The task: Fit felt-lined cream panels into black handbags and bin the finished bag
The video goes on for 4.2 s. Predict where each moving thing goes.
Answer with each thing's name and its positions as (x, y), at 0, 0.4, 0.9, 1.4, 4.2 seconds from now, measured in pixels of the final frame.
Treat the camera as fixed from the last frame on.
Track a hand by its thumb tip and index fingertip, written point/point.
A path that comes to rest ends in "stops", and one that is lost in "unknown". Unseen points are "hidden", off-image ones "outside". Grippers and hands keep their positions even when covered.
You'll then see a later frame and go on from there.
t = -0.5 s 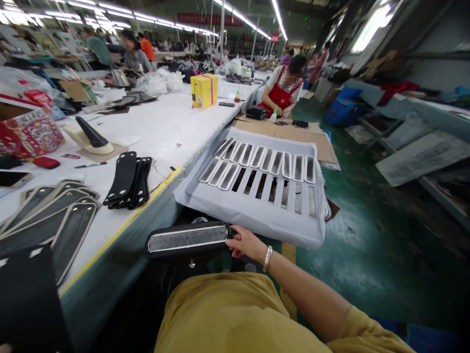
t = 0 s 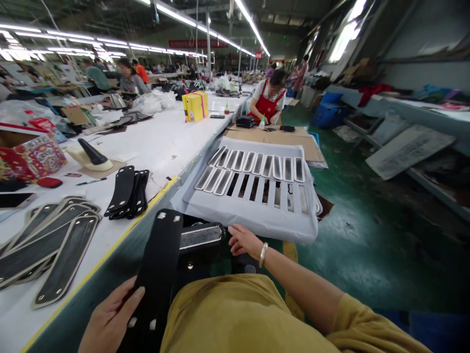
black oblong panel with four white tabs: (158, 275) (197, 299) (184, 283) (165, 290) (184, 235)
black handbag with wrapped handle: (195, 247) (186, 250) (186, 250) (185, 248) (195, 219)
left hand: (149, 290)/(153, 278) (180, 303)/(193, 290) (157, 289)/(155, 282) (149, 292)/(149, 286) (152, 240)/(148, 248)
right hand: (229, 229)/(228, 229) (234, 273)/(233, 266) (225, 244)/(227, 248) (223, 241)/(224, 245) (221, 226)/(226, 232)

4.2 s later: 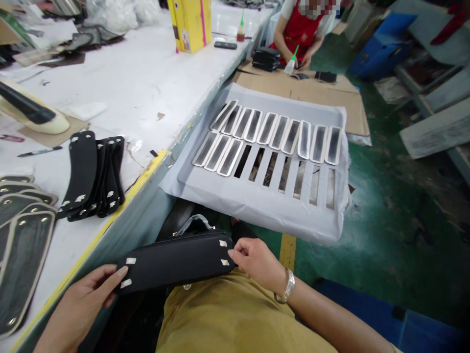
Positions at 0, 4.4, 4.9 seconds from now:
black oblong panel with four white tabs: (176, 262) (149, 269) (147, 266)
left hand: (129, 269)/(127, 273) (111, 272)/(114, 281) (108, 270)/(110, 281)

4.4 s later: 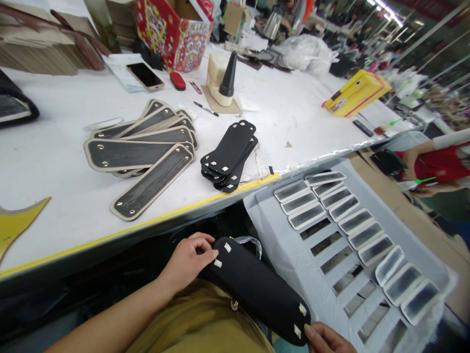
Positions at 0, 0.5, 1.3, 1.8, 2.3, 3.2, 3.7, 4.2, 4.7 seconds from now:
black oblong panel with four white tabs: (258, 289) (260, 285) (258, 288) (257, 291) (256, 288) (263, 292) (262, 287) (270, 295) (272, 293)
left hand: (216, 251)/(212, 260) (218, 249)/(212, 259) (219, 251)/(208, 259) (216, 254)/(208, 256) (215, 250)/(221, 242) (224, 270)/(243, 278) (242, 295)/(243, 282) (266, 313)/(262, 299) (298, 340)/(303, 332)

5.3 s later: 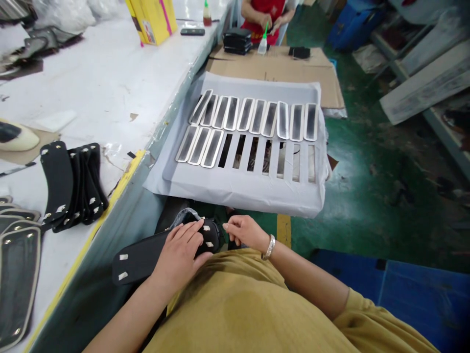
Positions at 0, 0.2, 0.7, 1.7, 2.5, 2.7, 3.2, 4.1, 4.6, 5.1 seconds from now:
black oblong panel with four white tabs: (163, 253) (165, 252) (166, 253) (165, 250) (164, 253) (163, 252) (165, 251) (124, 264) (129, 260) (132, 256)
left hand: (207, 251)/(202, 247) (207, 251)/(201, 249) (207, 253)/(204, 251) (204, 256)/(215, 249) (206, 258)/(216, 247) (184, 260)/(185, 244) (106, 274)/(112, 264) (95, 273)/(97, 280) (98, 270)/(103, 277) (100, 267)/(103, 275)
right hand: (223, 226)/(229, 233) (221, 232)/(226, 238) (216, 238)/(224, 240) (218, 237)/(211, 228) (218, 236)/(223, 232) (216, 236)/(221, 231) (206, 235)/(214, 231) (115, 280)/(104, 254) (118, 251)/(127, 246) (120, 246)/(134, 247)

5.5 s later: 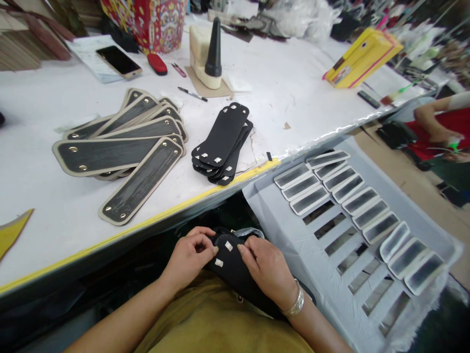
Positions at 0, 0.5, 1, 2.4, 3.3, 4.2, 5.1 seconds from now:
left hand: (217, 248)/(213, 256) (215, 246)/(212, 254) (215, 246)/(210, 250) (213, 248)/(206, 258) (215, 257)/(224, 261) (232, 282)/(236, 273) (238, 290)/(249, 271)
right hand: (241, 246)/(247, 256) (241, 245)/(246, 255) (239, 245)/(245, 254) (239, 245)/(245, 254) (238, 246)/(245, 252) (271, 291)/(272, 268) (257, 306)/(268, 267)

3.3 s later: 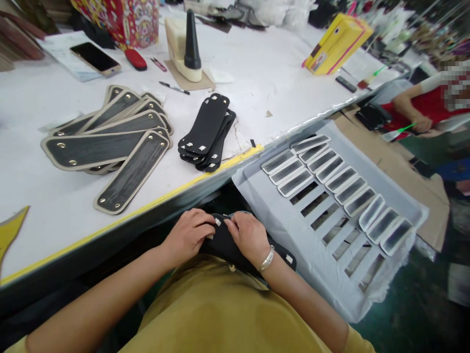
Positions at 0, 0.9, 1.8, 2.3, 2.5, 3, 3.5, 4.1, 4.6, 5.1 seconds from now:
black oblong panel with four white tabs: (241, 246) (246, 244) (246, 245) (258, 252) (259, 253) (258, 254) (258, 255) (259, 256) stops
left hand: (206, 231)/(214, 234) (223, 251)/(226, 243) (228, 257)/(237, 241) (243, 264)/(246, 249) (245, 264)/(247, 250) (261, 275)/(265, 262) (277, 283)/(282, 271) (287, 286)/(289, 277) (294, 288)/(292, 279) (293, 291)/(292, 282)
right hand: (226, 221)/(233, 227) (256, 254)/(257, 236) (245, 268)/(253, 236) (259, 273)/(267, 243) (264, 275)/(271, 245) (277, 282)/(284, 252) (289, 289)/(296, 257) (307, 281)/(306, 288) (306, 278)/(307, 286) (295, 279)/(302, 278)

